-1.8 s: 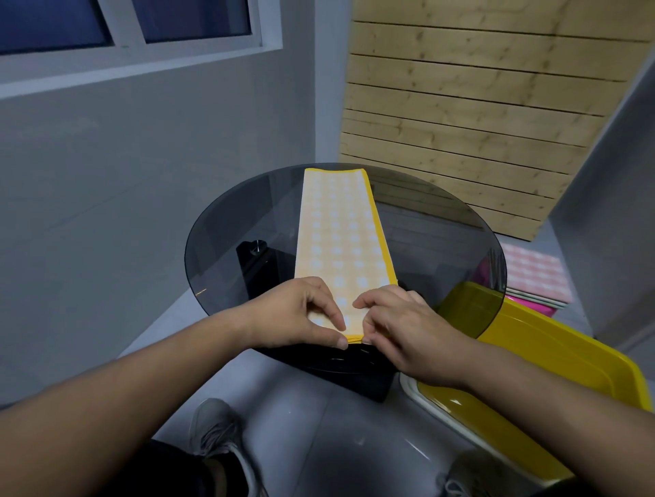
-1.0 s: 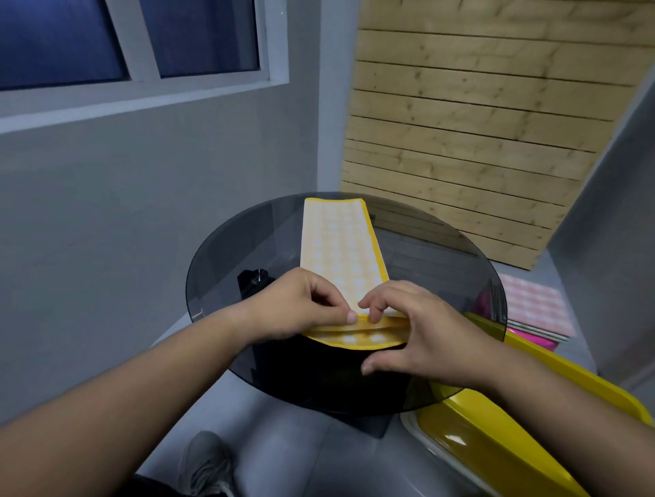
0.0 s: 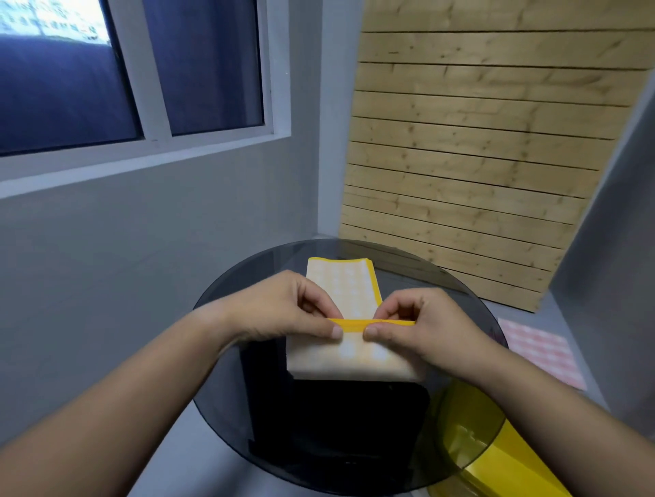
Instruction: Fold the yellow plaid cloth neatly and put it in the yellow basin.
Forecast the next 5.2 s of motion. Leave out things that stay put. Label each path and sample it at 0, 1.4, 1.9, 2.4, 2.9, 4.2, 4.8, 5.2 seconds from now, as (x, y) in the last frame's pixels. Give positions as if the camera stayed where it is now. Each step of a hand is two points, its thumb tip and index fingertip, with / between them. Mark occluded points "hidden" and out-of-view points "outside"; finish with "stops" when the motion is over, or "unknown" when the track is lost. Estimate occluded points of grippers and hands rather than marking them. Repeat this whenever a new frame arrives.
yellow plaid cloth: (348, 320) (348, 313) (347, 313) (343, 312) (344, 312) (345, 307) (351, 296) (358, 305)
left hand: (339, 337)/(340, 330) (333, 293)/(330, 289) (336, 333)/(327, 303) (336, 333)/(328, 304) (336, 333)/(328, 303) (339, 368)/(341, 348) (335, 301)/(338, 309) (336, 284)/(331, 270)
right hand: (361, 335)/(373, 331) (375, 297)/(369, 301) (376, 298)/(369, 300) (342, 340)/(353, 312) (363, 344)/(370, 313) (370, 354)/(369, 363) (384, 313)/(385, 306) (389, 298)/(381, 297)

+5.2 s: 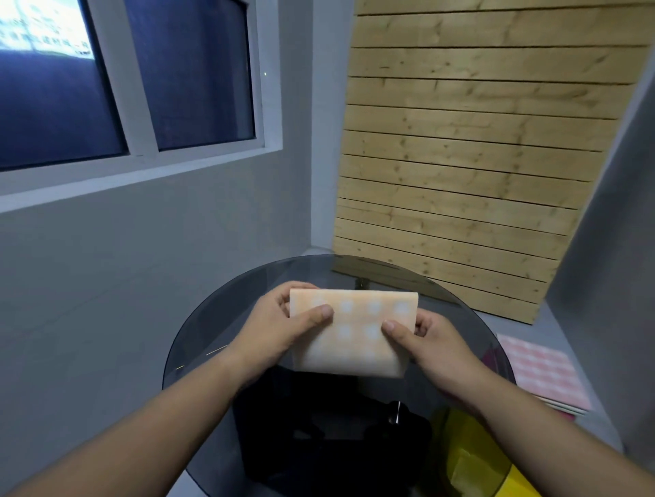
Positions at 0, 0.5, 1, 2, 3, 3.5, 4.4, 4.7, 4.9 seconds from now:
yellow plaid cloth: (353, 332) (350, 328) (351, 337) (354, 341) (352, 343) (471, 336) (557, 360) (544, 365) (542, 368)
left hand: (329, 311)/(324, 295) (318, 324)/(316, 331) (321, 332)/(308, 342) (344, 334)/(329, 306) (319, 336)/(310, 330) (427, 328)/(424, 307) (531, 346)/(513, 340) (533, 357)/(505, 348) (533, 363)/(518, 359)
right hand: (386, 323)/(377, 322) (380, 322)/(385, 312) (379, 336)/(388, 343) (367, 332)/(381, 309) (383, 340)/(391, 342) (519, 333)/(532, 302) (590, 364)/(588, 373) (575, 370)/(575, 371) (572, 375)/(577, 378)

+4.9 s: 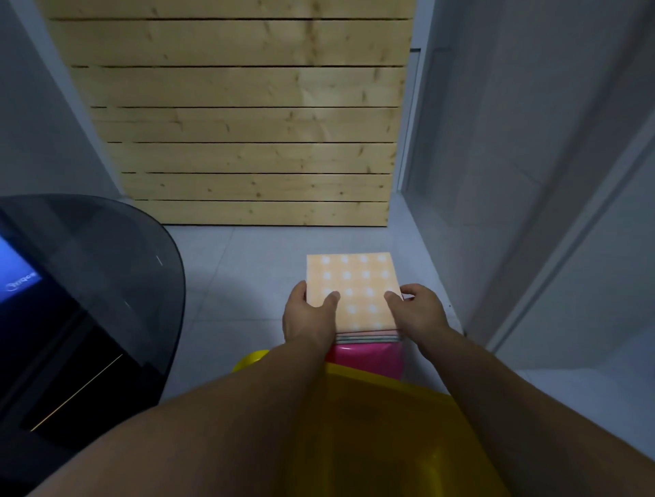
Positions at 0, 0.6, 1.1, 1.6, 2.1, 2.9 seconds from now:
yellow plaid cloth: (353, 292) (353, 293) (385, 322) (354, 460) outside outside
stack of folded cloths with pink plaid one: (366, 336) (366, 337) (392, 405) hidden hidden hidden
left hand: (337, 292)/(324, 290) (332, 298)/(313, 293) (341, 322)/(329, 310) (307, 447)/(290, 426) (304, 482)/(281, 466) outside/(291, 471)
right hand: (388, 290)/(398, 289) (389, 296)/(397, 294) (436, 321)/(453, 295) (412, 465)/(398, 471) (386, 488)/outside outside

